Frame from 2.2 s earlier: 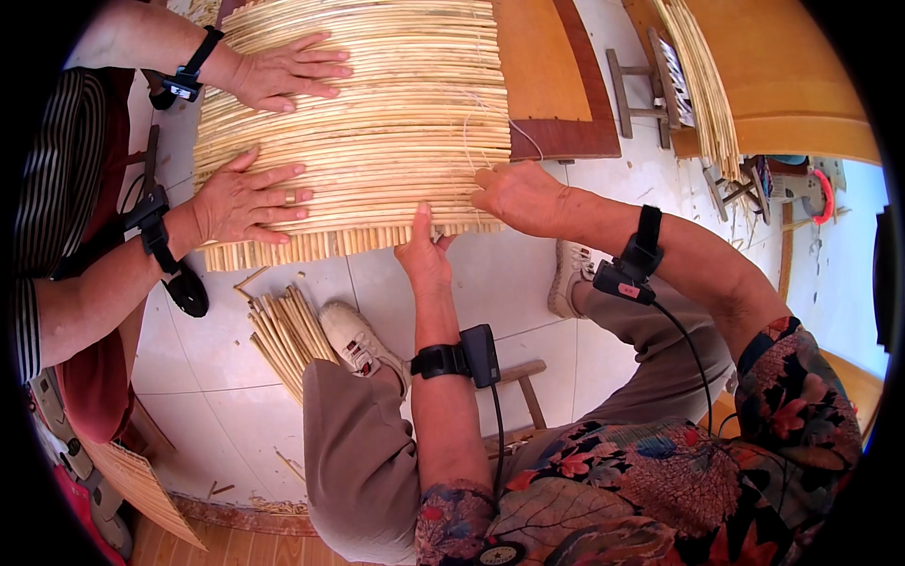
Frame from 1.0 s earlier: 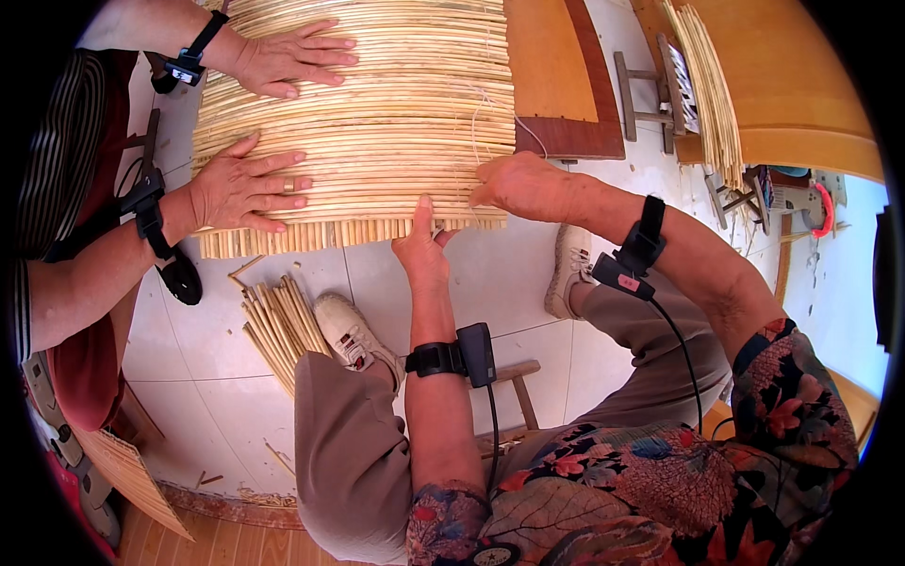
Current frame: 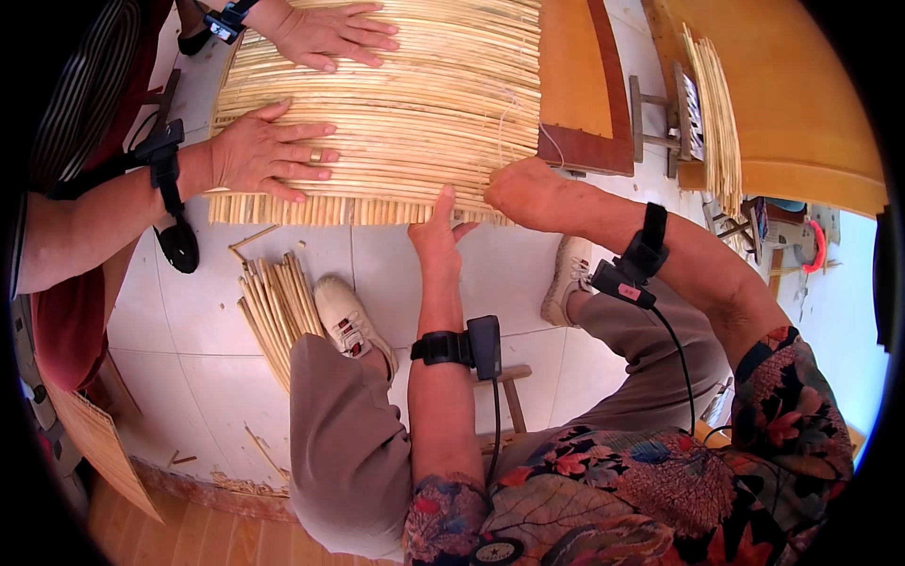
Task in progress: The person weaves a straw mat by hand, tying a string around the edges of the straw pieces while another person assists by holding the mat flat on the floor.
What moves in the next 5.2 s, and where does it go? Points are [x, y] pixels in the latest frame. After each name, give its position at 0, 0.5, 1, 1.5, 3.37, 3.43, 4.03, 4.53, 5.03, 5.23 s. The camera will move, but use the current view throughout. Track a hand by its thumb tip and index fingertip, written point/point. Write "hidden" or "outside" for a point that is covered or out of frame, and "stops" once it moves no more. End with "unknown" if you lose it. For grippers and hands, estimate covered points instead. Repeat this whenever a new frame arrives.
thin white string: [501, 133] [501, 133] [501, 133] [500, 136] [503, 129] [502, 129] [499, 128] [495, 127] [464, 140] [467, 142]
left hand: [450, 189]/[442, 186] [449, 186]/[443, 185] [449, 187]/[442, 184] [449, 188]/[442, 185] [449, 190]/[439, 187] [450, 188]/[441, 185] [448, 191]/[439, 188] [441, 185]/[434, 182] [429, 195]/[417, 194] [426, 199]/[415, 198]
right hand: [512, 203]/[507, 203] [513, 197]/[499, 196] [508, 198]/[501, 197] [507, 208]/[504, 208] [482, 219]/[484, 206] [482, 216]/[484, 205] [468, 223]/[473, 209] [553, 206]/[552, 203] [474, 224]/[474, 212] [466, 228]/[462, 210]

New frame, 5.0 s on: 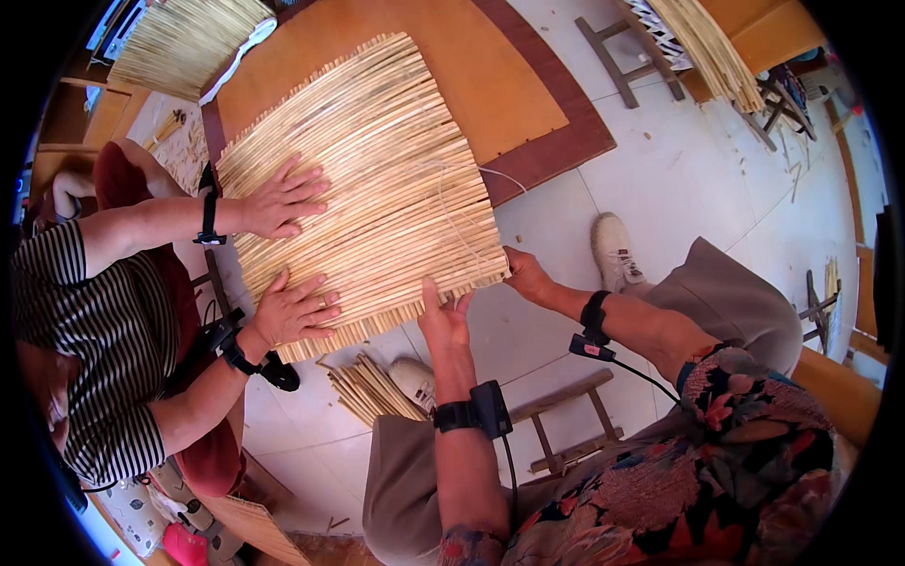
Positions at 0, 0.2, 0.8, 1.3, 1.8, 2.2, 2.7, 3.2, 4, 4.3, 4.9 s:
thin white string: [444, 202] [444, 206] [444, 213] [446, 217] [443, 217] [446, 216] [463, 241] [452, 227] [460, 230] [459, 218] [492, 248]
right hand: [490, 272]/[486, 261] [479, 284]/[470, 268] [471, 284]/[462, 265] [470, 287]/[457, 269] [470, 286]/[457, 270] [491, 286]/[476, 274] [540, 258]/[528, 262] [500, 275]/[492, 264] [473, 290]/[469, 282] [548, 271]/[545, 269] [555, 252]/[540, 234]

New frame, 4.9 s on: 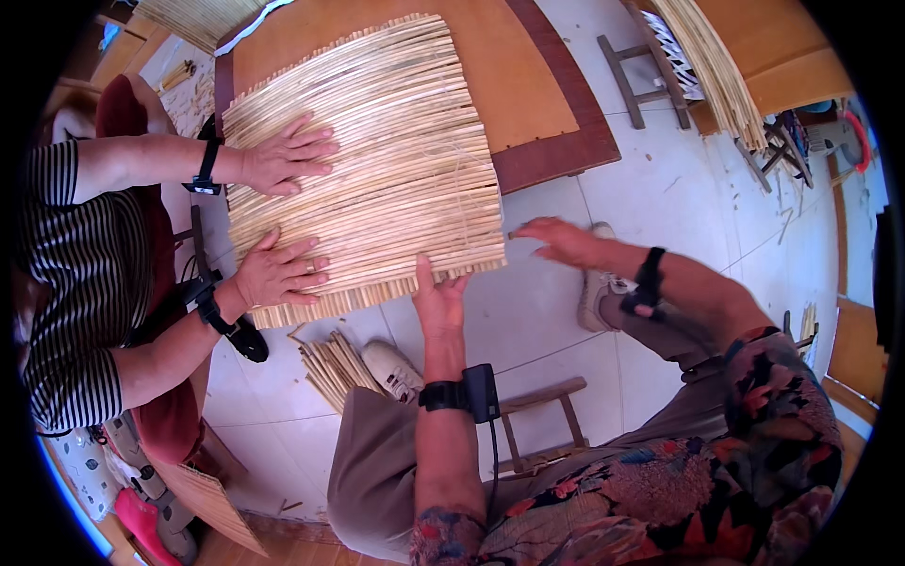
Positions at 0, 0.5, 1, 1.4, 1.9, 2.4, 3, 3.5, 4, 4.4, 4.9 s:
thin white string: [488, 238] [546, 242] [528, 210] [502, 225] [500, 228] [495, 226] [510, 250] [510, 255] [497, 265] [477, 277] [529, 251]
right hand: [550, 251]/[538, 231] [572, 233]/[566, 235] [539, 223]/[529, 206] [509, 222]/[503, 223] [512, 226]/[511, 228] [513, 229]/[509, 221] [527, 268]/[528, 260] [514, 249]/[505, 228] [509, 264]/[502, 245] [486, 276]/[485, 280] [549, 241]/[542, 252]

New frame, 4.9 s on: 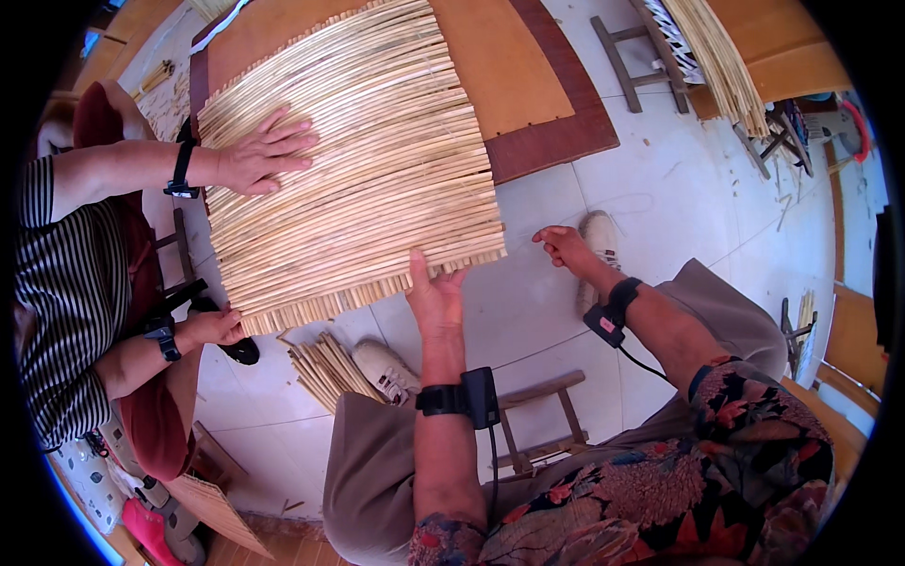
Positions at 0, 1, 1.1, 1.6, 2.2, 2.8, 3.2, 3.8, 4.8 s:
thin white string: [520, 243] [517, 229] [528, 250] [593, 285] [613, 264] [621, 254] [647, 239] [599, 314] [604, 279]
left hand: [415, 252]/[414, 241] [408, 258]/[417, 242] [414, 261]/[432, 245] [569, 292]/[573, 288] [516, 293]/[512, 293] [483, 299]/[480, 300] [473, 302]/[470, 301] [610, 330]/[609, 314] [552, 327]/[552, 331]
right hand: [541, 233]/[535, 244] [524, 218]/[514, 219] [535, 245]/[530, 253] [621, 283]/[619, 285] [720, 260]/[718, 254] [788, 195]/[791, 189] [825, 185]/[827, 184] [623, 330]/[621, 323] [699, 175]/[692, 178]

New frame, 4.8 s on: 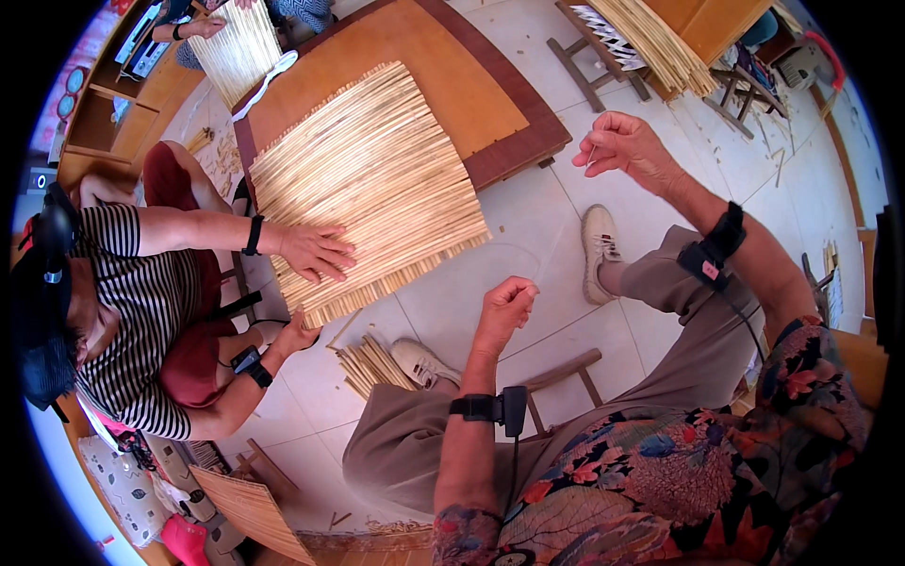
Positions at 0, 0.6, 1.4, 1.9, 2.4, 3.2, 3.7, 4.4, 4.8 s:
thin white string: [554, 233] [508, 248] [481, 270] [476, 270] [477, 243] [478, 204] stops
left hand: [533, 289]/[534, 293] [411, 286]/[420, 279] [407, 262]/[406, 257] [407, 260]/[409, 256] [407, 260]/[404, 257] stops
right hand: [594, 130]/[595, 136] [530, 259]/[525, 263] [462, 270]/[463, 265] [462, 252]/[458, 255] unknown

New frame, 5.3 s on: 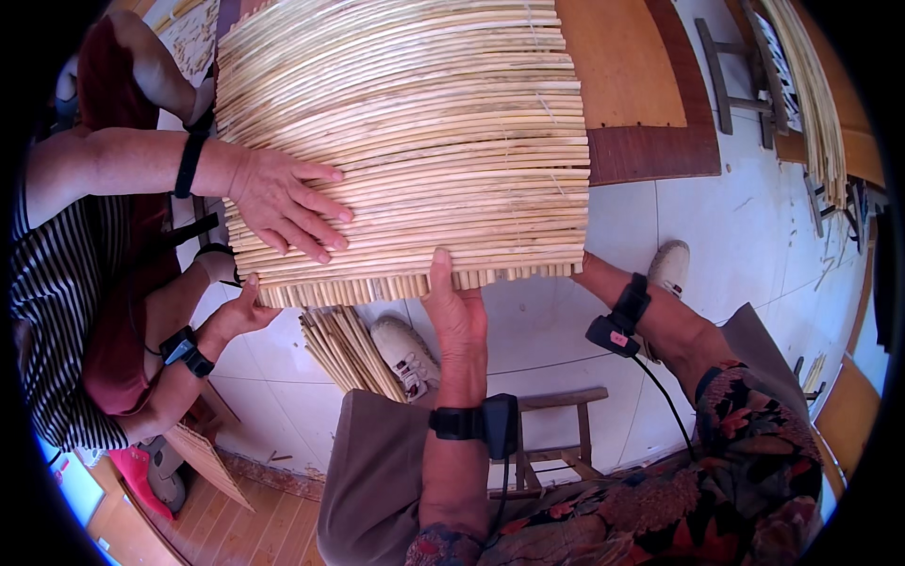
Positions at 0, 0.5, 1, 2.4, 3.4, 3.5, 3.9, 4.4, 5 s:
left hand: [438, 252]/[426, 234] [436, 251]/[424, 231] [440, 253]/[424, 234] [441, 255]/[425, 234] [415, 267]/[431, 235] [409, 267]/[421, 235] [422, 250]/[411, 235] stops
right hand: [534, 280]/[521, 271] [532, 265]/[518, 258] [533, 260]/[518, 252] [527, 266]/[510, 257] [524, 261]/[507, 252] [525, 260]/[507, 251] [524, 258]/[505, 249] [520, 255]/[502, 247] [521, 251]/[500, 244]

